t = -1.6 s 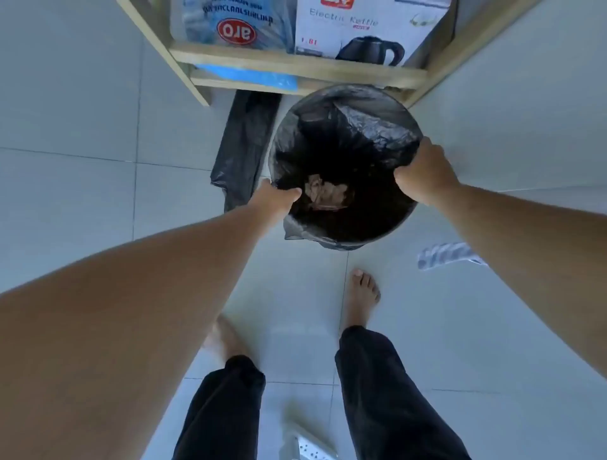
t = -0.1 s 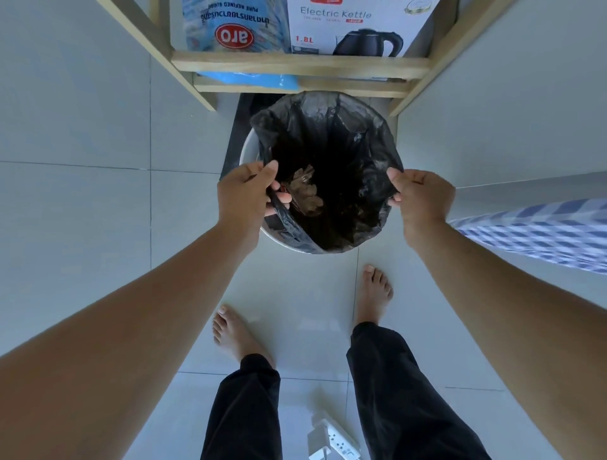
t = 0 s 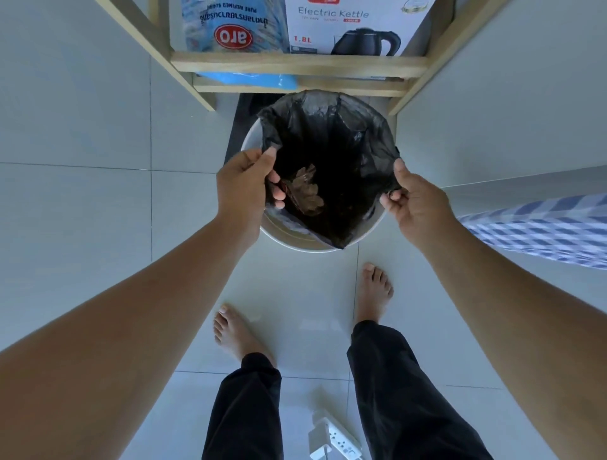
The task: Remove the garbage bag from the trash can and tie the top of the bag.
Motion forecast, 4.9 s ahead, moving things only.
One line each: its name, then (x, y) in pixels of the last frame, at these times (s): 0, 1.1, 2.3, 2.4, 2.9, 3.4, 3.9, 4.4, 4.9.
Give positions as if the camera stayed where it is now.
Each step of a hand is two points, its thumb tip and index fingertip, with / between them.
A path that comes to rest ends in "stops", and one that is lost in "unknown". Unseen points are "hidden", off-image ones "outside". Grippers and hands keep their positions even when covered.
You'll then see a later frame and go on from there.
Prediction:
filled black garbage bag: (328, 169) (316, 173) (317, 181) (321, 181) (327, 169) (304, 183) (310, 192) (312, 192) (307, 201)
left hand: (272, 153)/(273, 165) (198, 149)/(198, 161) (194, 126)/(205, 129) (211, 139)/(219, 127) (256, 148)/(267, 142) (272, 143)/(267, 140) (301, 157)/(301, 166) (280, 156)/(286, 168) (287, 181)/(287, 171)
right hand: (392, 164)/(395, 176) (445, 166)/(428, 159) (474, 99)/(468, 108) (418, 126)/(407, 139) (431, 54)/(431, 47) (326, 169)/(329, 157) (317, 169)/(332, 155) (325, 161)/(322, 147) (326, 187)/(327, 203)

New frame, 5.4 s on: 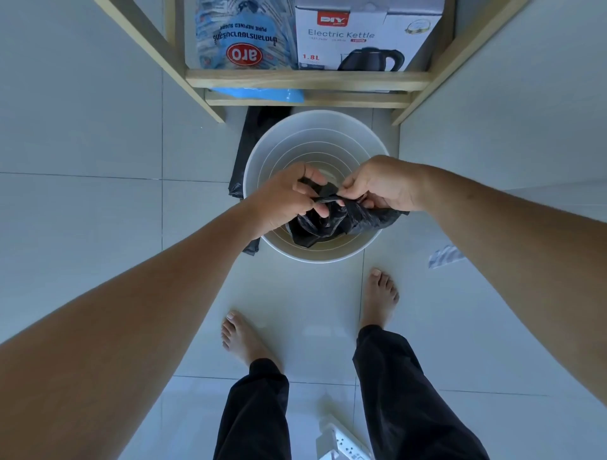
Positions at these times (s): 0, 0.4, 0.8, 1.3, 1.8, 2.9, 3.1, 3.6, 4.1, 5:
filled black garbage bag: (327, 218) (331, 213) (329, 212) (316, 195) (305, 207) (307, 220) (312, 223) (312, 223) (313, 223) (321, 216)
left hand: (313, 210)/(325, 187) (343, 228)/(332, 216) (311, 179)/(325, 181) (224, 199)/(238, 190) (273, 155)/(295, 183) (314, 190)/(321, 200) (329, 187)/(310, 214) (323, 194)/(319, 213) (320, 201)/(317, 201) (319, 201)/(316, 196)
right hand: (340, 198)/(335, 203) (341, 196)/(334, 201) (339, 192)/(334, 197) (392, 184)/(398, 200) (377, 209)/(376, 197) (366, 168)/(360, 165) (360, 160)/(356, 158) (329, 205)/(330, 206) (327, 209)/(320, 220) (340, 205)/(339, 197)

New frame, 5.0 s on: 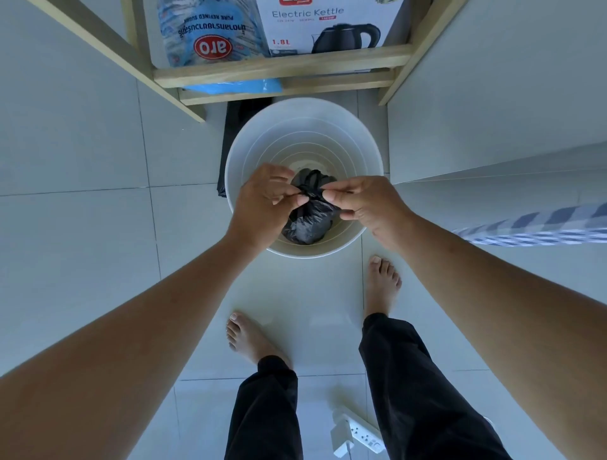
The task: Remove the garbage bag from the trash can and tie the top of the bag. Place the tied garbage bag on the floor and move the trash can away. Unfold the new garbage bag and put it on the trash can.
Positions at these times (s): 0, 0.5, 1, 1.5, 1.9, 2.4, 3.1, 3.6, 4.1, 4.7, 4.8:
filled black garbage bag: (309, 209) (316, 190) (352, 190) (425, 249) (421, 229) (427, 222) (470, 217) stops
white round trash can: (304, 177) (304, 177) (304, 177) (304, 177) (304, 177) (304, 177) (307, 175) (357, 140) (362, 134) stops
empty black garbage bag: (230, 140) (230, 140) (230, 140) (230, 140) (230, 140) (230, 140) (230, 140) (230, 140) (230, 140) (222, 187) (215, 195)
left hand: (303, 194)/(299, 189) (287, 178)/(292, 186) (396, 198)/(399, 185) (512, 276)/(506, 258) (477, 244)/(476, 234) (435, 210)/(456, 214) (231, 208)/(238, 207) (286, 179)/(295, 183) (222, 212)/(231, 211) (231, 207)/(230, 201) (227, 213)/(225, 205)
right hand: (324, 196)/(323, 188) (324, 220)/(339, 185) (430, 223)/(430, 236) (546, 287)/(535, 289) (521, 270)/(513, 263) (523, 258)/(513, 234) (354, 240)/(349, 234) (412, 207)/(403, 203) (306, 244)/(302, 236) (249, 214)/(258, 210) (251, 218)/(256, 212)

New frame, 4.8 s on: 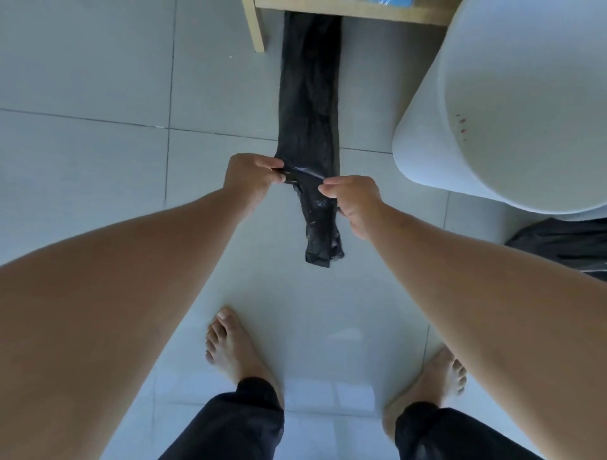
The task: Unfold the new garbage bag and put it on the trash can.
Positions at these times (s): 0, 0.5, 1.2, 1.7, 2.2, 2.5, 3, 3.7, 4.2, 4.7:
white round trash can: (512, 109) (512, 109) (512, 109) (512, 109) (512, 109) (512, 109) (512, 109) (512, 109) (512, 109) (520, 98)
empty black garbage bag: (309, 128) (405, 199) outside outside outside outside outside outside (568, 148) (484, 178)
left hand: (286, 177)/(284, 164) (278, 150)/(307, 144) (396, 174)/(391, 198) outside unknown
right hand: (320, 188)/(324, 183) (493, 96)/(479, 148) outside outside outside unknown

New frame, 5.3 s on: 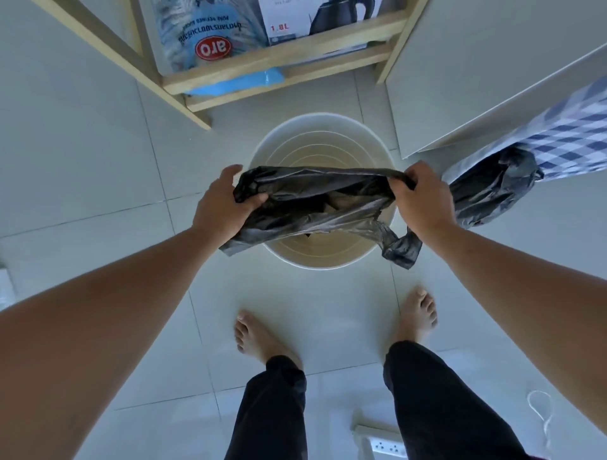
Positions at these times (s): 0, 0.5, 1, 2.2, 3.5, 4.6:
empty black garbage bag: (318, 204) (318, 153) (319, 172) (323, 175) (342, 184) (345, 183)
left hand: (265, 193)/(243, 169) (254, 116)/(246, 145) (253, 163)/(251, 193) (259, 225)/(274, 228) (293, 247)/(301, 235) (310, 155)/(317, 185)
right hand: (394, 177)/(403, 182) (397, 118)/(394, 128) (409, 188)/(405, 199) (418, 182)/(418, 191) (398, 245)/(392, 249) (362, 157)/(362, 172)

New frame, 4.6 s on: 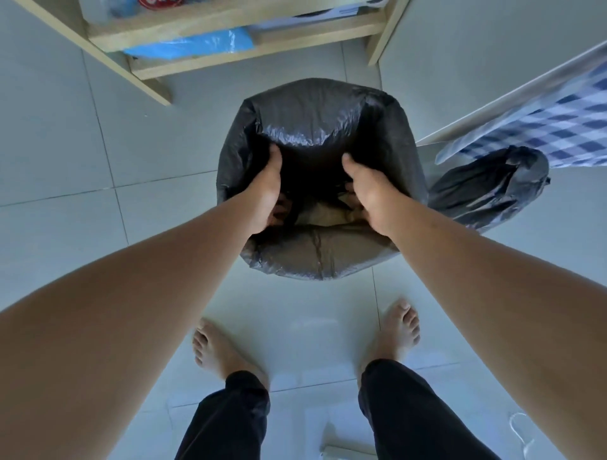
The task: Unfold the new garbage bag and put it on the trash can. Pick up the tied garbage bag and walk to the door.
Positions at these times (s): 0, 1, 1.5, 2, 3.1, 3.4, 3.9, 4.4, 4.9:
filled black garbage bag: (490, 188) (490, 188) (490, 188) (501, 200) hidden hidden hidden hidden hidden
white round trash can: (320, 180) (340, 102) (346, 88) (346, 88) (346, 88) (346, 88) hidden hidden hidden
empty black garbage bag: (320, 178) (344, 97) (390, 117) (390, 117) (390, 117) (390, 117) hidden hidden hidden
left hand: (279, 141)/(290, 179) (255, 112)/(247, 129) (386, 106)/(396, 105) (503, 205)/(482, 188) unknown
right hand: (343, 147)/(344, 167) (413, 135)/(408, 160) (540, 219)/(518, 224) (535, 203)/(536, 179) unknown

